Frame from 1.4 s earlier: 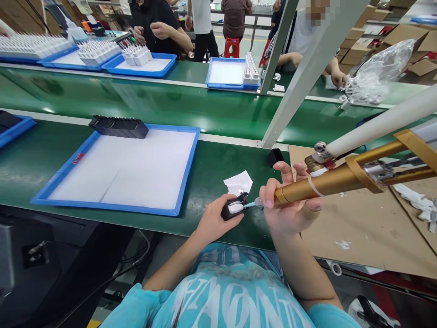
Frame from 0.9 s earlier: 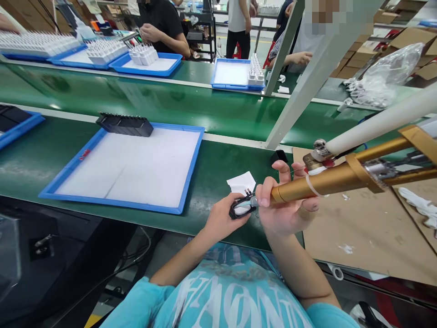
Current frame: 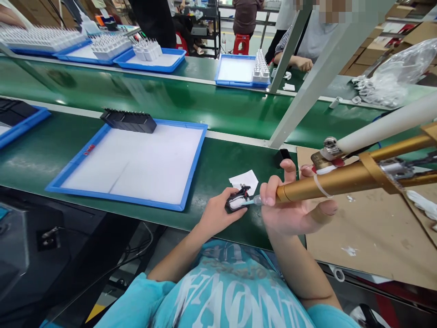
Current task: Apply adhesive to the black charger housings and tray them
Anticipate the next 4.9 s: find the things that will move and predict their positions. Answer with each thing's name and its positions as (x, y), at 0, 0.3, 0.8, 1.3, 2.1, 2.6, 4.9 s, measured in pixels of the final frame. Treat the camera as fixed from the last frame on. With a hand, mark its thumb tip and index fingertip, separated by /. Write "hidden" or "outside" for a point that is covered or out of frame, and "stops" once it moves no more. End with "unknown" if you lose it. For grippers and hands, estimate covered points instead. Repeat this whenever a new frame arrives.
black charger housing with plug: (237, 201) (224, 204) (226, 198) (230, 202) (228, 202) (227, 202) (150, 119)
gold adhesive dispenser: (352, 177) (360, 181) (370, 183) (379, 188) (399, 193) (383, 188) (355, 155)
left hand: (243, 209)/(239, 194) (229, 212)/(229, 197) (231, 201)/(234, 192) (226, 204)/(238, 189) (231, 202)/(237, 201) (231, 204)/(234, 198) (160, 120)/(146, 105)
right hand: (337, 199)/(306, 172) (351, 199)/(314, 176) (356, 199)/(326, 176) (369, 207)/(339, 180) (370, 214)/(338, 190) (373, 206)/(347, 179) (322, 177)/(353, 161)

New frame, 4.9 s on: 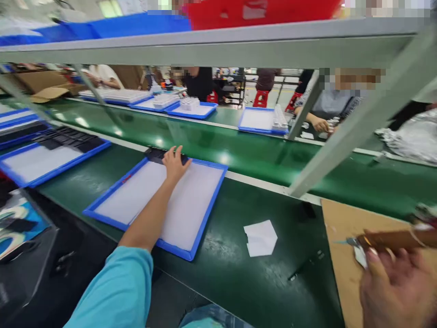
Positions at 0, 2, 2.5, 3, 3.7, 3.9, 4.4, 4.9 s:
gold adhesive dispenser: (406, 240) outside stops
white tissue: (261, 238) (261, 238) (261, 238) (260, 240) (188, 292) (245, 252) (247, 267) (264, 255)

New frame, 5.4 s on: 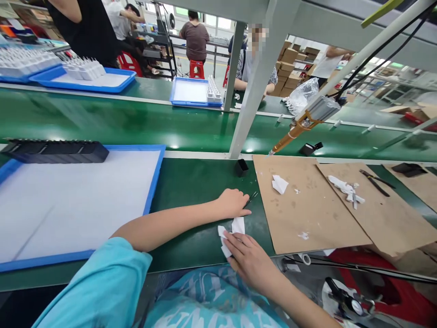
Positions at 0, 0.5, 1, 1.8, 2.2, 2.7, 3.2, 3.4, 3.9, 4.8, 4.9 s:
white tissue: (231, 234) (246, 202) (250, 175) (249, 164) (256, 192) (253, 190) (251, 172) (252, 186) (242, 200) (259, 234) (239, 247)
black tweezers: (252, 197) (229, 191) (229, 191) hidden hidden hidden hidden hidden hidden (217, 186) (217, 186)
empty black plastic shell: (241, 168) (242, 168) (221, 175) (222, 177) (223, 175) (222, 174) (222, 173) hidden hidden (223, 171) (223, 171)
left hand: (250, 210)/(243, 203) (243, 179)/(245, 164) (222, 181)/(227, 172) (222, 183)/(224, 178) (223, 180)/(226, 176) (223, 180)/(227, 176) (223, 180)/(226, 176) (224, 180)/(226, 176) (224, 178)/(226, 174) (221, 175)/(227, 167) (221, 175)/(227, 166)
right hand: (228, 260)/(222, 242) (240, 218)/(238, 203) (242, 179)/(243, 171) (239, 169)/(239, 163) (247, 201)/(245, 192) (246, 200)/(243, 191) (242, 178)/(242, 173) (245, 195)/(245, 186) (240, 213)/(233, 202) (263, 261)/(243, 243) (255, 265)/(234, 250)

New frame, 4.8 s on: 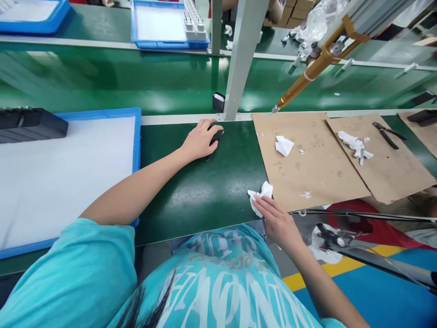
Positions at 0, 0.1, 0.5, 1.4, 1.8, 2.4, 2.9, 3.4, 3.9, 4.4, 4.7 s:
white tissue: (260, 197) (240, 210) (269, 202) (202, 201) (213, 192) (208, 208) (221, 196) stops
empty black plastic shell: (216, 136) (216, 135) (215, 135) (200, 129) stops
black charger housing with plug: (218, 102) (218, 102) (218, 102) (218, 102) (170, 102) (176, 188) (183, 192) (181, 193) (181, 194) (184, 198) (186, 196)
left hand: (216, 141)/(222, 130) (215, 141)/(221, 130) (215, 140)/(222, 130) (177, 108)/(170, 78) (174, 112)/(172, 99) (182, 194)/(175, 179) (192, 187)/(194, 178) (193, 195)/(174, 171) (190, 198)/(174, 174) (193, 202)/(178, 176) (195, 201)/(190, 186)
right hand: (265, 221)/(244, 208) (257, 225)/(236, 215) (276, 223)/(256, 213) (226, 207)/(204, 207) (237, 201)/(216, 198) (225, 210)/(208, 215) (243, 174)/(233, 170) (182, 186)/(183, 173) (197, 179)/(192, 182) (206, 168)/(192, 170) (227, 145)/(213, 144)

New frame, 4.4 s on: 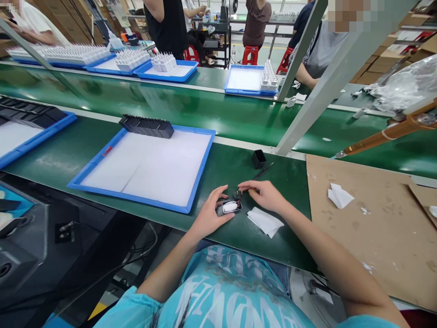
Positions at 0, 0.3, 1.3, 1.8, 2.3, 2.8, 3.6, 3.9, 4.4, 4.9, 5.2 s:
black tweezers: (264, 169) (258, 175) (284, 232) (282, 233) (282, 235) (293, 234) (285, 234) (288, 234) (293, 232) (300, 236) (289, 237)
black charger housing with plug: (229, 207) (229, 206) (248, 214) (247, 214) (247, 215) (248, 215) (248, 216) (248, 217) (248, 219) stops
left hand: (233, 213)/(228, 187) (234, 213)/(234, 198) (251, 219)/(254, 203) (249, 220)/(253, 203) (250, 221)/(254, 204) (252, 223)/(254, 204) (252, 224)/(255, 206) (252, 225)/(255, 206) (254, 228)/(255, 209) stops
right hand: (251, 188)/(239, 186) (275, 175)/(261, 170) (260, 228)/(258, 222) (261, 232)/(258, 227) (260, 232)/(256, 228) (267, 231)/(265, 227) (261, 233)/(259, 230) (263, 231)/(261, 228) (272, 231)/(271, 228) (279, 235)/(279, 231) (265, 236)/(263, 232)

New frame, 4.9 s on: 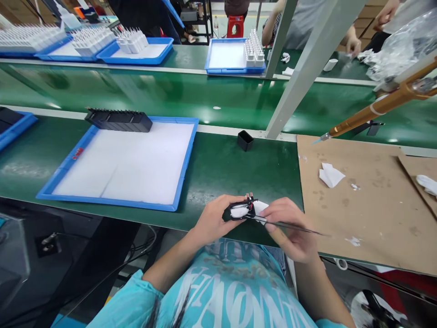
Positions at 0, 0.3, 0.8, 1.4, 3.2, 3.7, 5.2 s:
gold adhesive dispenser: (389, 102) (389, 102) (389, 102) (389, 102) (389, 102) (389, 102) (377, 162)
black tweezers: (287, 226) (276, 228) (278, 229) (279, 223) (280, 195) stops
black charger housing with plug: (238, 210) (239, 212) (238, 212) (235, 208) (226, 197) (224, 197) (232, 199)
black charger housing with plug: (362, 128) (362, 128) (362, 128) (362, 128) (260, 121) hidden (252, 140)
left hand: (244, 218)/(246, 200) (245, 220)/(247, 201) (244, 219)/(246, 200) (240, 216)/(240, 198) (229, 209)/(232, 191) (225, 205)/(228, 190) (236, 206)/(233, 192)
right hand: (268, 225)/(266, 222) (254, 227)/(251, 224) (259, 225)/(255, 224) (259, 221)/(257, 219) (247, 103)/(251, 95) (219, 140)/(222, 134) (335, 169)/(318, 157)

